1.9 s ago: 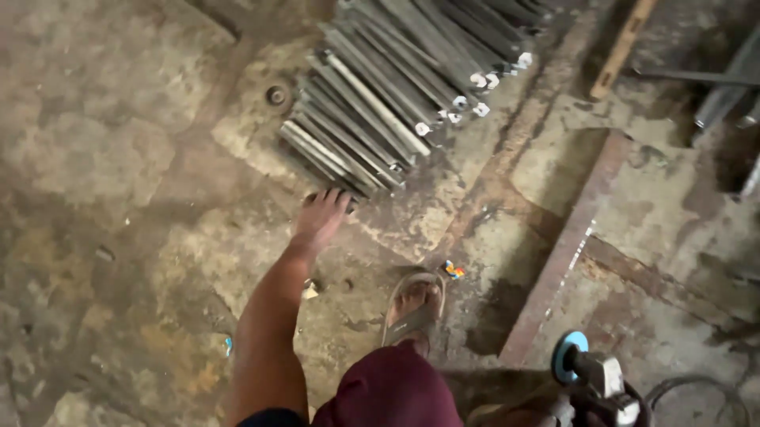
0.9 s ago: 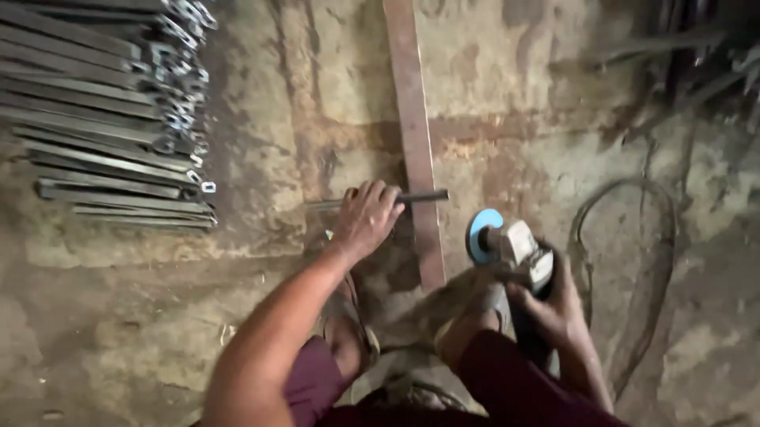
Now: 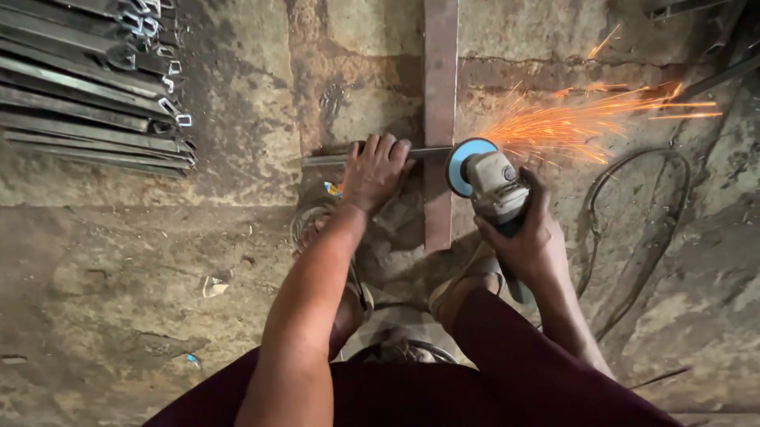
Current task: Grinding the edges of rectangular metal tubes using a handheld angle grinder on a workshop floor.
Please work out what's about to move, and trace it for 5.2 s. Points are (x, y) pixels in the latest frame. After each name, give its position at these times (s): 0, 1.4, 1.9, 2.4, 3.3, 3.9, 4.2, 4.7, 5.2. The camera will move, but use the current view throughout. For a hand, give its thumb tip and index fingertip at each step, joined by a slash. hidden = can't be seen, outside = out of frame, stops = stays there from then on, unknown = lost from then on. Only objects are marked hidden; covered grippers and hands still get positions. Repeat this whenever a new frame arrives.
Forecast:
angle grinder with blue disc: (499, 199) (497, 232) (504, 201) (518, 218) (501, 195) (516, 191) (517, 216) (506, 221) (485, 205)
left hand: (414, 164)/(405, 145) (412, 164)/(402, 148) (405, 168)/(397, 149) (406, 167)/(397, 149) (407, 167)/(397, 147) (405, 165)/(395, 146) (408, 163)/(395, 149) (407, 159)/(396, 151) (409, 145)/(395, 148)
right hand: (480, 223)/(529, 171) (488, 245)/(515, 198) (489, 225)/(535, 164) (497, 236)/(538, 174) (485, 220)/(527, 150) (505, 200)/(522, 146) (504, 234)/(536, 178) (501, 231)/(524, 190) (467, 231)/(518, 180)

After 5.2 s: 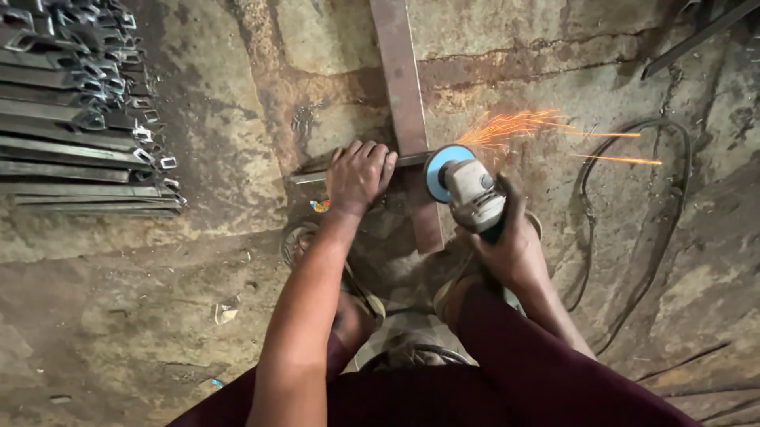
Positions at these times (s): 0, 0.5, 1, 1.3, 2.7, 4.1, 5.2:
angle grinder with blue disc: (477, 204) (471, 201) (486, 200) (494, 216) (503, 218) (506, 221) (485, 217)
short rectangular metal tube: (368, 168) (366, 166) (365, 166) (368, 164) (363, 158) (366, 180) (360, 184)
left hand: (394, 152)/(382, 157) (398, 154)/(385, 153) (396, 147)/(383, 154) (394, 146)/(383, 153) (400, 149)/(385, 150) (391, 168)/(379, 165) (391, 167)/(381, 160)
right hand: (463, 232)/(508, 174) (458, 236)/(501, 176) (476, 216)/(513, 165) (486, 223)/(513, 178) (491, 238)/(520, 188) (493, 229)/(519, 186) (471, 230)/(502, 182)

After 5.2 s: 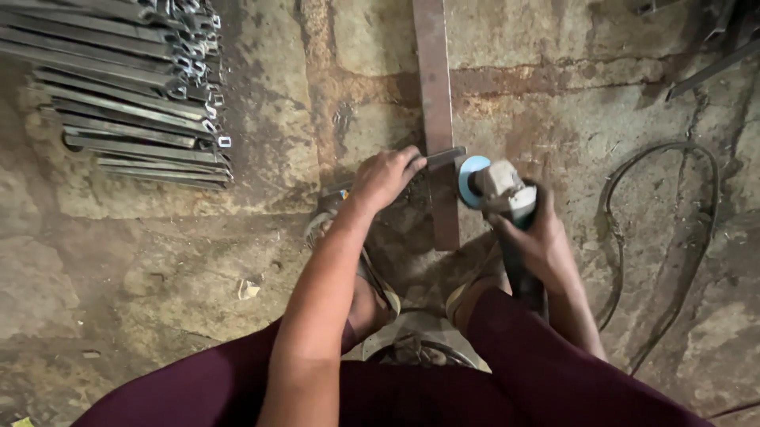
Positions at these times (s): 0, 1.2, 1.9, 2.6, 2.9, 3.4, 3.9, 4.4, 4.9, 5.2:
angle grinder with blue disc: (508, 209) (522, 223) (516, 217) (502, 210) (492, 199) (490, 195) (501, 193) (515, 193) (504, 168) (532, 174)
left hand: (423, 159)/(413, 154) (423, 176)/(415, 161) (426, 178)/(413, 167) (422, 166)/(412, 164) (420, 165)/(411, 164) (420, 161)/(410, 158) (418, 156)/(409, 157) (422, 161)/(413, 152) (418, 156)/(414, 151) (419, 154)/(412, 151)
right hand: (494, 219)/(527, 177) (508, 237)/(541, 195) (497, 235)/(538, 182) (485, 229)/(524, 181) (473, 222)/(515, 172) (473, 216)/(511, 166) (482, 216)/(522, 162) (499, 217)/(539, 158) (487, 199)/(518, 125) (515, 202)/(545, 130)

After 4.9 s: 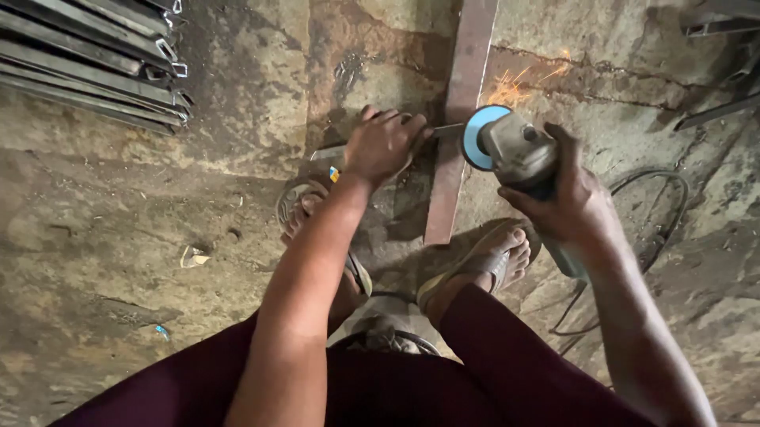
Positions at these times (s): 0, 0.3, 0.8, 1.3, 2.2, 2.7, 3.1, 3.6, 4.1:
angle grinder with blue disc: (528, 166) (550, 177) (548, 171) (543, 150) (526, 178) (529, 210) (522, 180) stops
left hand: (428, 132)/(421, 125) (430, 130)/(418, 124) (429, 131)/(418, 124) (428, 130)/(419, 120) (429, 123)/(419, 117) (433, 121)/(422, 119) stops
right hand: (503, 196)/(554, 124) (526, 203)/(574, 134) (525, 191)/(569, 125) (528, 158)/(563, 94) (512, 193)/(555, 140) (521, 217)/(551, 181) (517, 187)/(544, 150) (519, 184)/(544, 146) (508, 191)/(546, 147)

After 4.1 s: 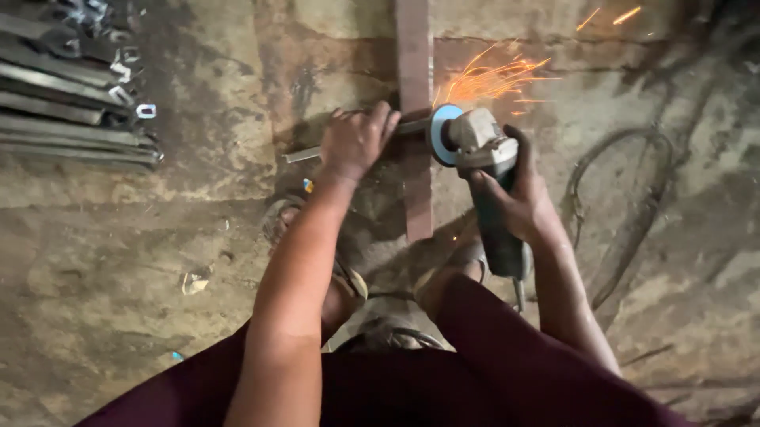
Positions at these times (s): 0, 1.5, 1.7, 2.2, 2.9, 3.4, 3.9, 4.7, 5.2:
angle grinder with blue disc: (488, 164) (512, 178) (496, 164) (493, 143) (532, 208) (514, 198) (542, 189) hidden hidden
short rectangular metal tube: (361, 140) (346, 132) (360, 137) (360, 130) (353, 109) (377, 63) outside hidden hidden
short rectangular metal tube: hidden hidden hidden hidden hidden hidden hidden (97, 150) (119, 159)
left hand: (396, 115)/(380, 119) (368, 118)/(365, 124) (373, 128)/(376, 112) (393, 121)/(372, 116) (374, 114)/(366, 93) (381, 80)/(365, 68) unknown
right hand: (476, 179)/(509, 130) (508, 183)/(545, 140) (488, 166)/(522, 122) (488, 150)/(521, 108) (533, 226)/(553, 184) (514, 212)/(537, 174) (542, 207)/(565, 173) unknown

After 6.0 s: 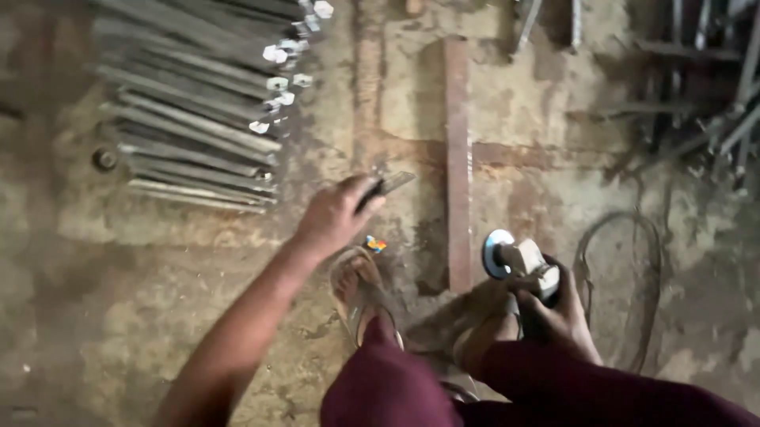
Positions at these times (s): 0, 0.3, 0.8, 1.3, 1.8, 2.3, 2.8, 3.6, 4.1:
angle grinder with blue disc: (530, 278) (522, 273) (536, 253) (521, 250) (514, 249) (509, 242) (508, 248) (507, 246) (505, 255)
short rectangular metal tube: (359, 199) (347, 200) (403, 174) (412, 197) (406, 202) (403, 200) (398, 207) (399, 198) (401, 197)
left hand: (374, 199)/(367, 183) (361, 211)/(349, 201) (411, 184)/(406, 169) (414, 202)/(404, 197) (409, 207)/(396, 203) (406, 209)/(398, 198) (385, 205)/(393, 198) (404, 202)/(393, 199) (400, 203)/(392, 197)
right hand: (522, 289)/(539, 256) (515, 295)/(539, 257) (523, 272)/(552, 231) (508, 266)/(536, 227) (501, 265)/(534, 223) (497, 257)/(529, 218) (501, 261)/(525, 224) (498, 261)/(526, 225) (494, 268)/(518, 232)

